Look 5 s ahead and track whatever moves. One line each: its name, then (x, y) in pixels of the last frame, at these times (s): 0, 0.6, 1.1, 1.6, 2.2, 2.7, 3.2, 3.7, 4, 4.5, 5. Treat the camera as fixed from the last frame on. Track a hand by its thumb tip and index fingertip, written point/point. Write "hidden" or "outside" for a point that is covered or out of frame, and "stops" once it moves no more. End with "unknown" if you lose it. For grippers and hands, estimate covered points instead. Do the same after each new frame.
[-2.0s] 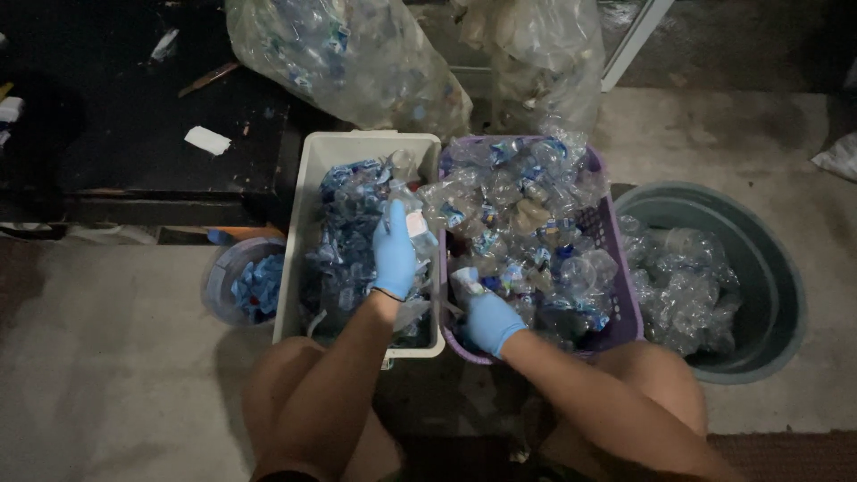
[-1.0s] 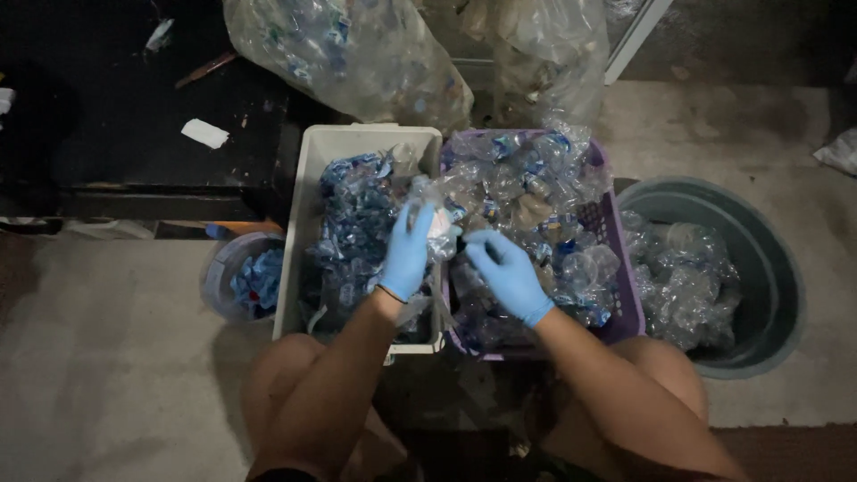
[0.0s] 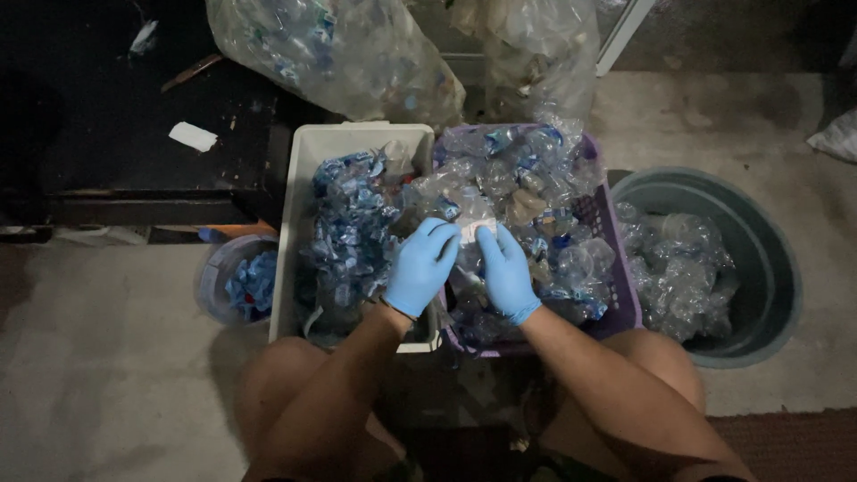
small clear plastic bottle: (471, 242) (472, 245) (472, 244) (469, 249) (474, 244) (470, 244) (468, 249) (448, 272) (463, 261) (455, 247) (453, 251)
white bottle label: (474, 230) (478, 234) (474, 234) (473, 230) (472, 233) (459, 232) (463, 236) (428, 232) (375, 209) (346, 245) (346, 245)
left hand: (460, 236)/(461, 232) (461, 238)/(458, 237) (453, 243)/(454, 234) (459, 237)/(453, 237) (460, 245)/(449, 250) (446, 228)/(451, 241) (462, 243)/(456, 238) (424, 234)/(417, 239) (389, 219)/(382, 219) (473, 250)/(460, 226) (468, 236)/(459, 224)
right hand: (476, 226)/(475, 219) (480, 236)/(473, 234) (481, 229)/(475, 230) (480, 230)/(481, 240) (486, 230)/(483, 243) (484, 223)/(481, 226) (462, 238)/(464, 234) (449, 249)/(445, 245) (457, 245)/(449, 250) (443, 266)/(438, 248) (435, 289)/(434, 273)

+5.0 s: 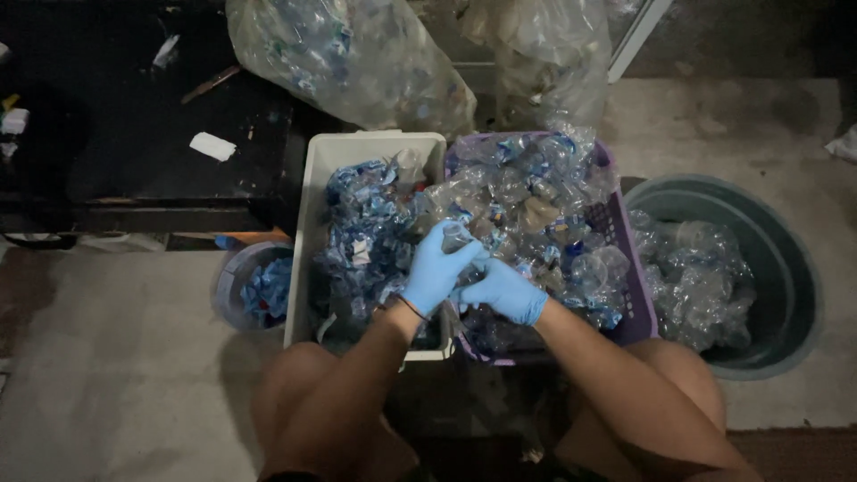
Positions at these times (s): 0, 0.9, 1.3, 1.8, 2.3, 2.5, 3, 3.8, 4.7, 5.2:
small clear plastic bottle: (466, 260) (461, 262) (449, 272) (454, 262) (449, 268) (453, 268) (620, 213) (708, 267) hidden hidden
crumpled clear plastic bottle: hidden hidden hidden hidden hidden hidden hidden hidden (577, 230) (554, 238)
left hand: (480, 245)/(472, 233) (475, 240)/(472, 233) (432, 232)/(428, 249) (449, 228)/(461, 219) (459, 221)/(457, 236) (459, 223)/(459, 235) (459, 247)/(453, 239) (488, 299)/(491, 298) stops
right hand: (449, 298)/(447, 282) (444, 289)/(449, 293) (457, 300)/(462, 301) (432, 299)/(448, 300) (435, 294)/(449, 307) (430, 295)/(446, 295) (583, 223)/(611, 203) (704, 296)/(693, 291) (545, 248)/(554, 234) (530, 260)/(541, 227)

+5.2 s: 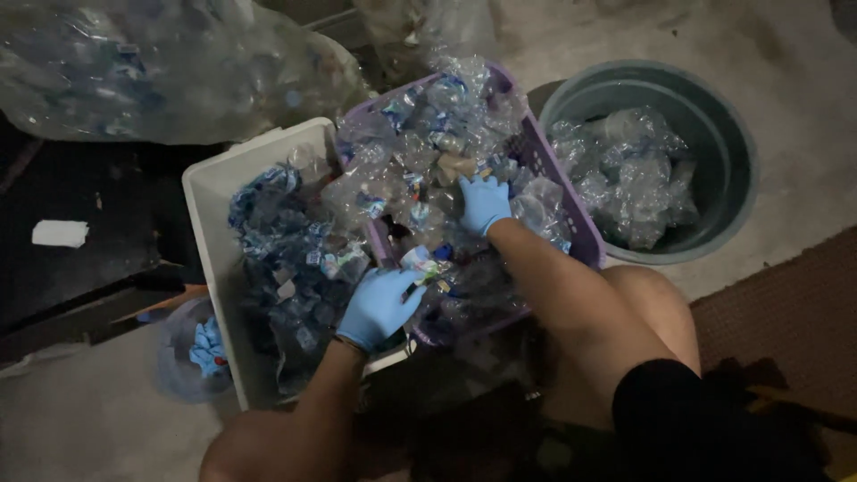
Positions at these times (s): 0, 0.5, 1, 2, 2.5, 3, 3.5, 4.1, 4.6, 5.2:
crumpled clear plastic bottle: (479, 185) (464, 185) (420, 249) (355, 267) (349, 270) (344, 262) (333, 263) (327, 263) stops
blue and yellow bottle label: hidden hidden (394, 247) (336, 249) (338, 251) (312, 225) (308, 231) (301, 231) (294, 221) (308, 227)
dark-handled scissors: hidden hidden hidden hidden hidden hidden (412, 316) (419, 298) (399, 239) (398, 276)
left hand: (423, 288)/(423, 278) (422, 281)/(424, 263) (382, 247)/(368, 224) (330, 224)/(320, 221) (330, 229)/(316, 231) (310, 227)/(319, 215) (284, 231)/(306, 206) (277, 230)/(303, 210) (268, 231)/(283, 219) (290, 237)/(293, 225)
right hand: (463, 217)/(463, 178) (443, 170)/(457, 160) (399, 279)/(417, 255) (384, 283)/(392, 287) (374, 312)/(373, 298) (405, 270)/(386, 244) (424, 336)/(427, 322) (431, 306)/(425, 298) (404, 265)/(387, 228) (403, 285)/(396, 285)

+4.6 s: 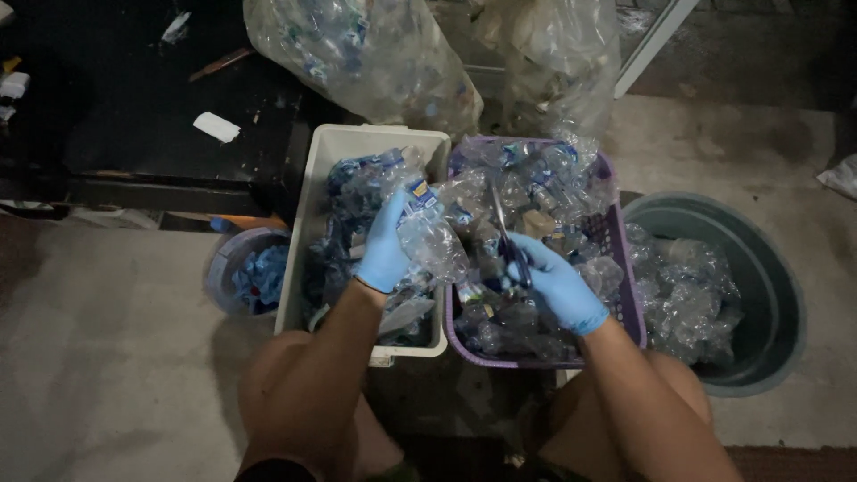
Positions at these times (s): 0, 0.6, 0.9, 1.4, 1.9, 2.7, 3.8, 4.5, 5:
crumpled clear plastic bottle: (428, 230) (433, 234) (432, 233) (424, 229) (432, 236) (484, 265) (480, 272) (476, 244) (496, 236)
blue and yellow bottle label: (420, 195) (435, 203) (432, 201) (420, 197) (431, 202) (496, 240) (482, 245) (448, 249) (457, 232)
dark-handled scissors: (508, 241) (481, 274) (484, 273) (479, 304) (459, 324) hidden hidden hidden hidden
left hand: (399, 193)/(411, 191) (422, 203)/(420, 197) (419, 201)/(418, 198) (409, 194)/(408, 190) (409, 202)/(407, 198) (488, 265)/(482, 235) (481, 250)/(466, 236) (455, 251)/(456, 239) (458, 231)/(457, 241)
right hand: (505, 262)/(500, 229) (484, 283)/(474, 282) (487, 283)/(478, 276) (492, 337)/(496, 324) (475, 342)/(479, 335) (492, 244)/(486, 240) (490, 250)/(489, 246) (457, 278)/(497, 220) (471, 263)/(499, 233)

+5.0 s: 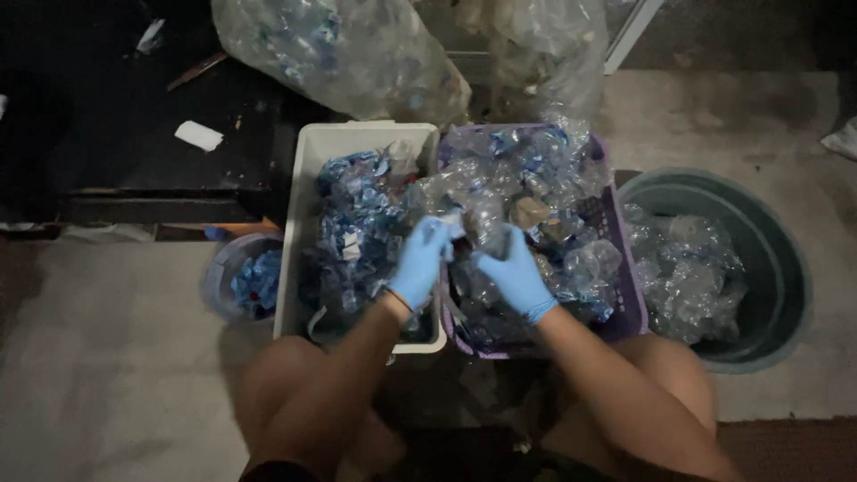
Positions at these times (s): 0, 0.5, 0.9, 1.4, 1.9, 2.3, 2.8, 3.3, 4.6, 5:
crumpled clear plastic bottle: (487, 228) (476, 239) (462, 280) (453, 300) (440, 274) (439, 261) (437, 276) (426, 266) (720, 266) (704, 263)
blue and yellow bottle label: (449, 225) (341, 205) hidden hidden hidden hidden hidden hidden hidden hidden
left hand: (449, 225)/(448, 234) (373, 185)/(356, 186) (446, 233)/(464, 212) (474, 245)/(476, 249) (451, 246)/(442, 247) (443, 219)/(426, 217) (441, 240)/(441, 235) (421, 242)/(411, 247) (481, 277)/(481, 270) (486, 280)/(487, 271)
right hand: (463, 257)/(490, 224) (465, 264)/(465, 244) (457, 276)/(443, 277) (434, 326)/(430, 319) (429, 315)/(444, 290) (448, 285)/(452, 270) (411, 308)/(420, 313) (437, 300)/(441, 288) (738, 267)/(727, 273) (720, 298)/(721, 294)

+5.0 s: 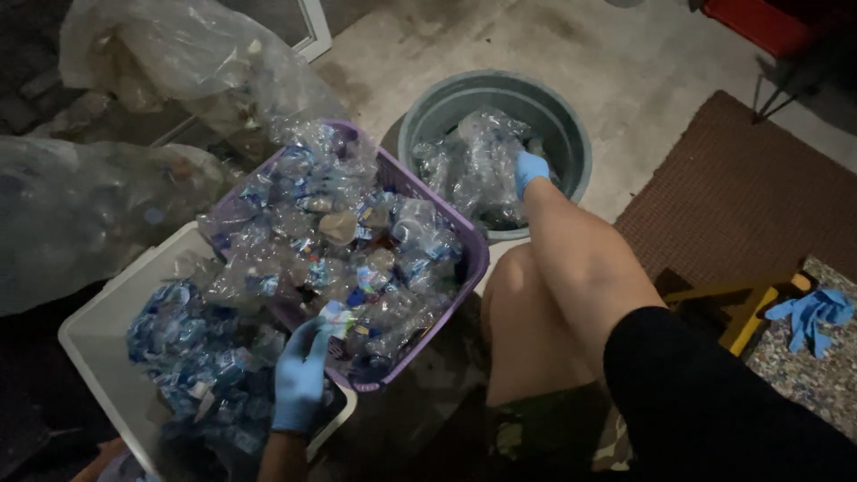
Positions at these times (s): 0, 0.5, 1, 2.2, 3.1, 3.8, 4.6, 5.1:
dark-handled scissors: hidden hidden hidden hidden (351, 360) (300, 322) (279, 371) (279, 378)
clear plastic bottle with light blue label: hidden hidden (326, 272) (293, 341) (232, 344) (187, 368) (181, 371) (181, 364)
left hand: (325, 332)/(322, 322) (337, 334)/(332, 323) (335, 353)/(331, 333) (328, 368)/(278, 314) (228, 329)/(222, 327) (169, 358)/(173, 350) (163, 356)/(142, 350) (170, 353)/(135, 353)
right hand: (518, 172)/(518, 167) (390, 177)/(394, 169) (330, 279)/(324, 257) (301, 335)/(253, 322) (370, 377)/(361, 356) (317, 337)/(302, 314) (290, 380)/(286, 382) (287, 393)/(281, 393)

